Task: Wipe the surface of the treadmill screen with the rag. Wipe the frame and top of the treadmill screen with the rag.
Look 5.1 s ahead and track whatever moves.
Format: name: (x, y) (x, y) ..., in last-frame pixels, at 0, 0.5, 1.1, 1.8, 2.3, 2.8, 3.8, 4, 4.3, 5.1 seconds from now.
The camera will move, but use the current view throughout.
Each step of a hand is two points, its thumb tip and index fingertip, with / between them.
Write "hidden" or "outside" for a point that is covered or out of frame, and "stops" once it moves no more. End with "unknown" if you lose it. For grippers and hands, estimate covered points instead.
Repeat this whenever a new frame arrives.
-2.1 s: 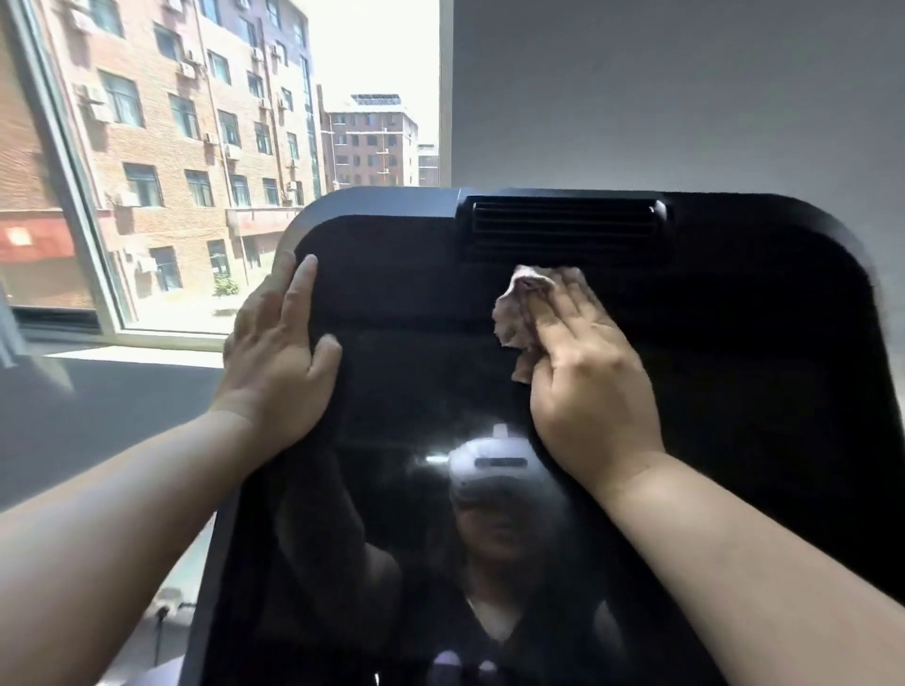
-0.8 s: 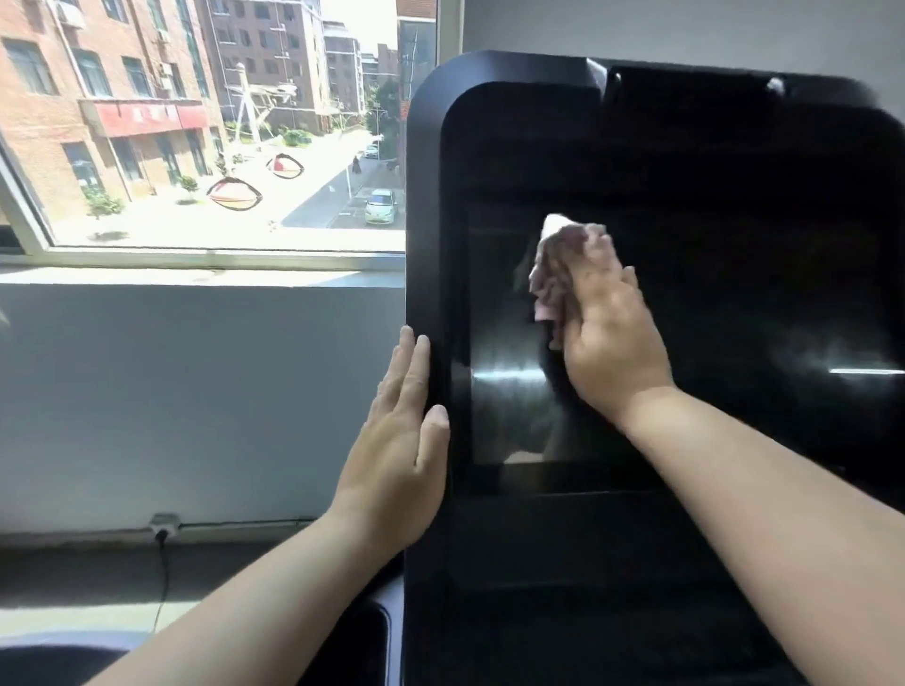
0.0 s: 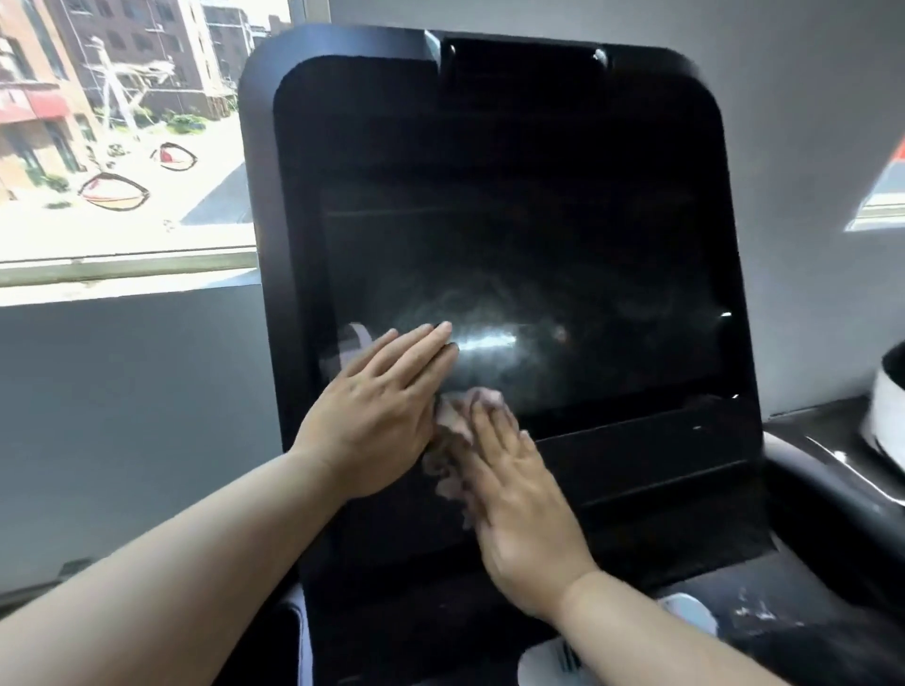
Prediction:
pale pink rag: (455, 431) (553, 421) (604, 435) (442, 511) (433, 460) (421, 370) (472, 497) (457, 554) (325, 600) (326, 671)
left hand: (430, 394)/(446, 347) (494, 421)/(510, 378) (571, 445)/(604, 345) (392, 545)/(429, 510) (372, 498)/(419, 453) (378, 427)/(404, 379) (446, 467)/(451, 478) (292, 500)/(326, 468) (300, 587)/(319, 542) (277, 590)/(307, 574)
right hand: (470, 485)/(459, 413) (549, 473)/(561, 404) (606, 425)/(614, 399) (492, 385)/(494, 338) (495, 386)/(496, 337) (494, 389)/(496, 339) (485, 473)/(474, 440) (455, 575)/(459, 542) (351, 625)/(337, 597) outside/(336, 661)

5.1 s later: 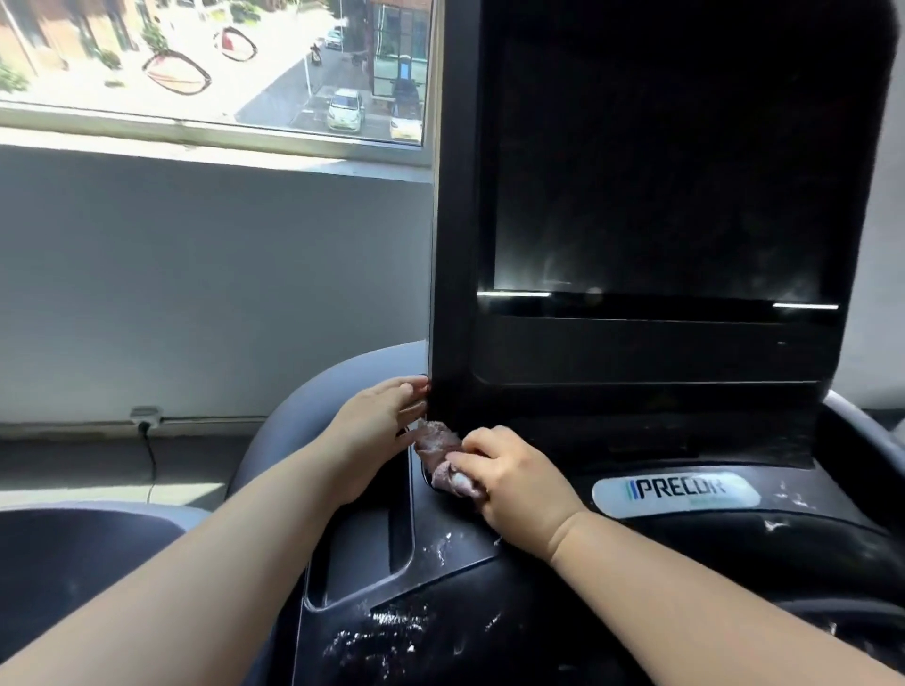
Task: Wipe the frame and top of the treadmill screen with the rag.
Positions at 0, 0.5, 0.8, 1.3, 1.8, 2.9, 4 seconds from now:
pale pink rag: (443, 458) (450, 428) (458, 472) (501, 424) (518, 424) (637, 425) (667, 440)
left hand: (413, 391)/(439, 382) (414, 393)/(440, 384) (410, 398)/(438, 389) (430, 419)/(435, 382) (437, 434)/(439, 382) (506, 385)/(540, 360) (486, 453)/(510, 444)
right hand: (465, 473)/(448, 456) (463, 451)/(460, 437) (485, 489)/(457, 483) (519, 444)/(502, 435) (513, 438)/(525, 413) (643, 433)/(638, 426) (688, 450)/(665, 436)

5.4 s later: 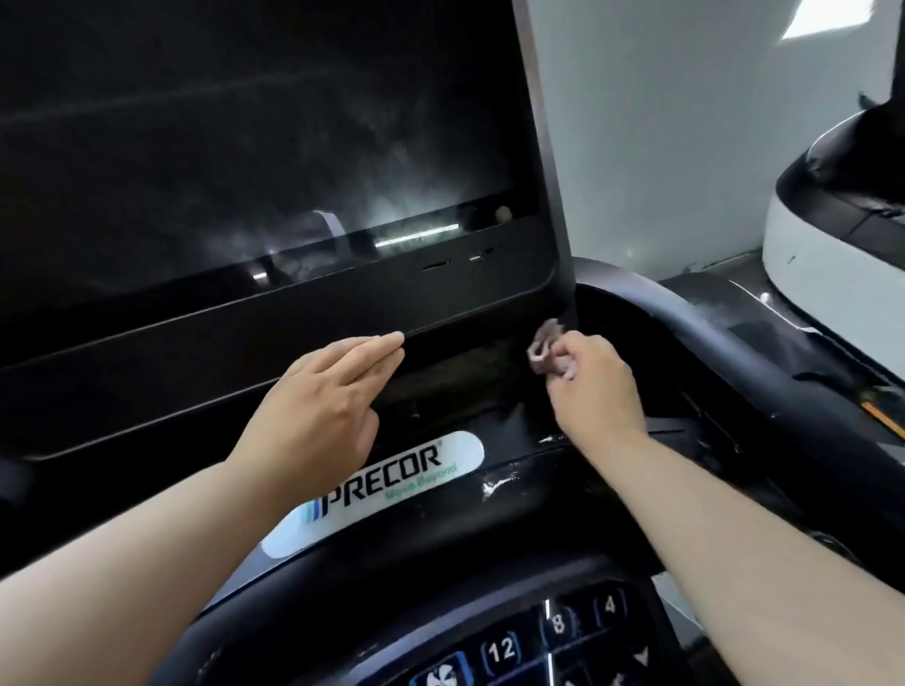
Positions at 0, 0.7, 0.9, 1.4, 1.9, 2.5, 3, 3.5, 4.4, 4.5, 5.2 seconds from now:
pale pink rag: (550, 351) (577, 285) (507, 346) (561, 334) (481, 369) (454, 388) (490, 371) (531, 362) (405, 421) (385, 431) (313, 457)
left hand: (366, 398)/(392, 353) (381, 390)/(398, 363) (383, 389)/(399, 364) (550, 337)/(542, 345) (485, 365)/(477, 363) (442, 393)/(455, 371) (497, 374)/(493, 363) (546, 353)/(529, 356) (391, 429)/(400, 429) (364, 432)/(376, 431) (292, 465)/(307, 465)
right hand: (560, 368)/(547, 361) (558, 302)/(583, 271) (500, 371)/(493, 340) (619, 356)/(594, 322) (601, 380)/(583, 337) (601, 379)/(582, 334) (599, 380)/(583, 332) (591, 377)/(576, 328) (510, 420)/(472, 378) (486, 428)/(449, 389) (432, 426)/(431, 381)

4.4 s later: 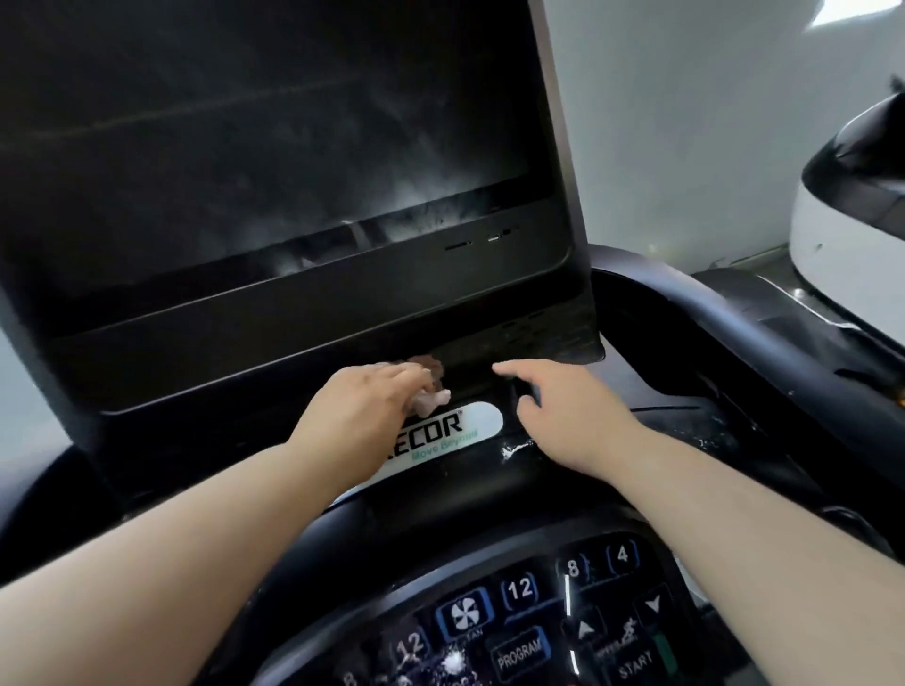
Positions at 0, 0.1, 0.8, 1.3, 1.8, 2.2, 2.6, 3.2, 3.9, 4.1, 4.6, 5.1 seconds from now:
pale pink rag: (428, 392) (410, 401) (344, 421) (360, 409) (327, 407) (246, 422) (157, 500) (95, 416) (399, 377) (367, 391) (588, 265) (594, 273)
left hand: (415, 399)/(423, 400) (391, 401)/(401, 401) (327, 425)/(339, 429) (328, 423)/(354, 407) (312, 408)/(330, 404) (256, 411)/(240, 426) (140, 498)/(158, 501) (22, 439)/(19, 422) (238, 431)/(261, 439) (304, 397)/(318, 412) (478, 329)/(501, 302) (502, 282)/(515, 255)
right hand: (527, 391)/(491, 353) (504, 398)/(469, 363) (454, 397)/(452, 357) (450, 401)/(450, 368) (432, 404)/(436, 372) (358, 420)/(359, 373) (309, 420)/(298, 392) (127, 440)/(100, 413) (389, 386)/(416, 377) (380, 392)/(394, 385) (586, 266)/(590, 249) (600, 274)/(576, 273)

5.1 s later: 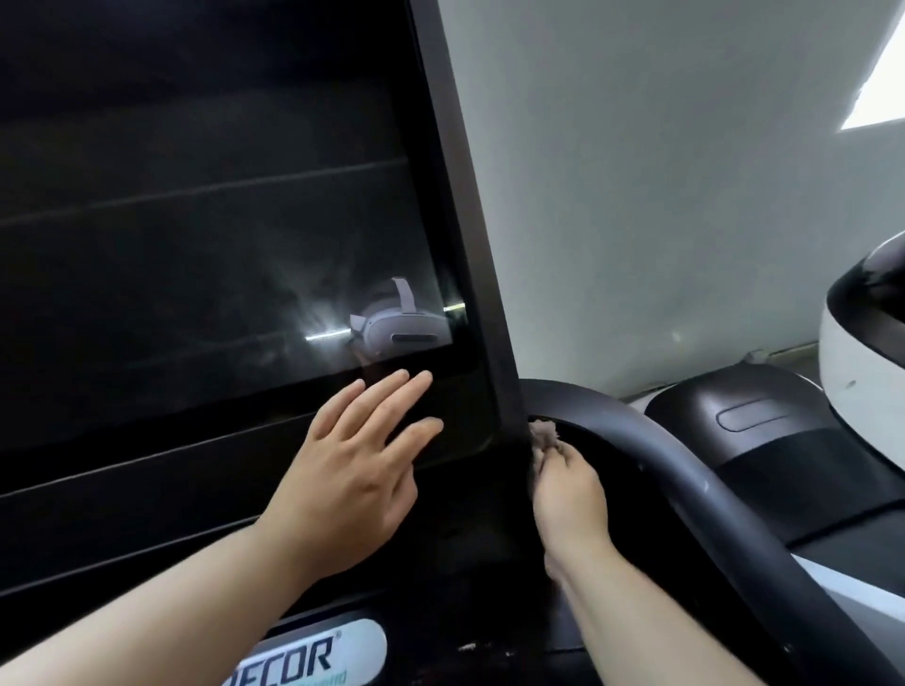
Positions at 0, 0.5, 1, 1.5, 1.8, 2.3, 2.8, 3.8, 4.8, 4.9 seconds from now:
pale pink rag: (543, 440) (506, 367) (464, 238) (415, 26) outside outside (434, 29) (473, 191) (487, 266) (491, 273)
left hand: (408, 468)/(433, 429) (410, 383)/(433, 333) (351, 262)/(382, 208) (321, 87)/outside outside outside outside (468, 158)/(440, 66) (490, 397)/(479, 309) (486, 399)/(483, 310)
right hand: (549, 442)/(522, 436) (496, 385)/(502, 345) (453, 269)/(471, 206) (412, 54)/outside outside outside (426, 10)/(403, 46) (476, 198)/(444, 208) (493, 258)/(473, 253) (497, 266)/(466, 270)

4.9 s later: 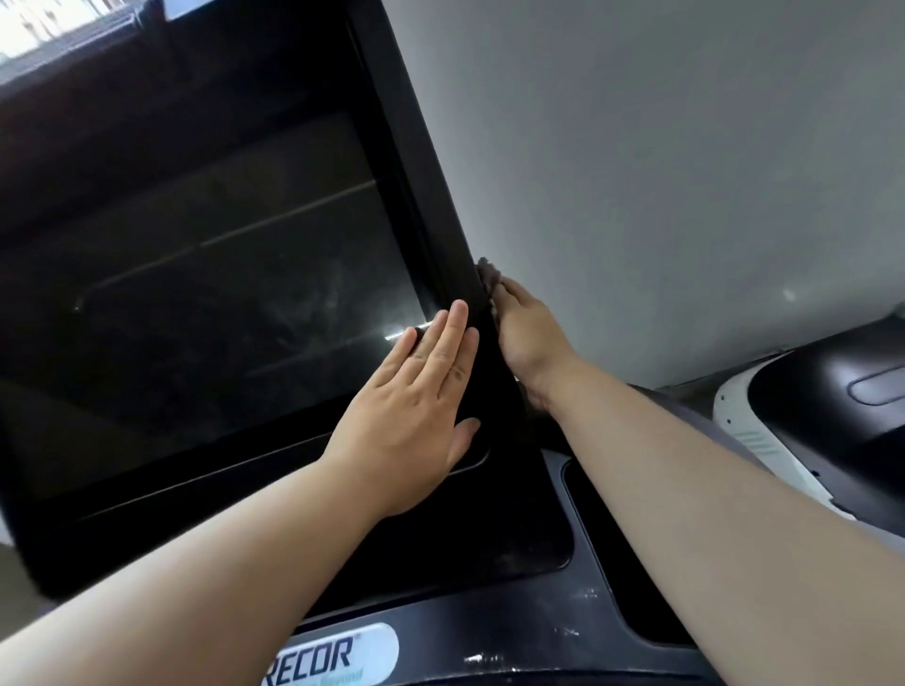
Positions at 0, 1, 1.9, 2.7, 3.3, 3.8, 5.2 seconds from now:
pale pink rag: (488, 277) (553, 455) (393, 37) outside outside outside outside
left hand: (476, 414)/(466, 324) (481, 414)/(471, 328) (306, 126)/(293, 35) outside outside outside outside
right hand: (489, 271)/(465, 277) (549, 460)/(533, 432) (378, 45)/(396, 36) outside outside outside outside

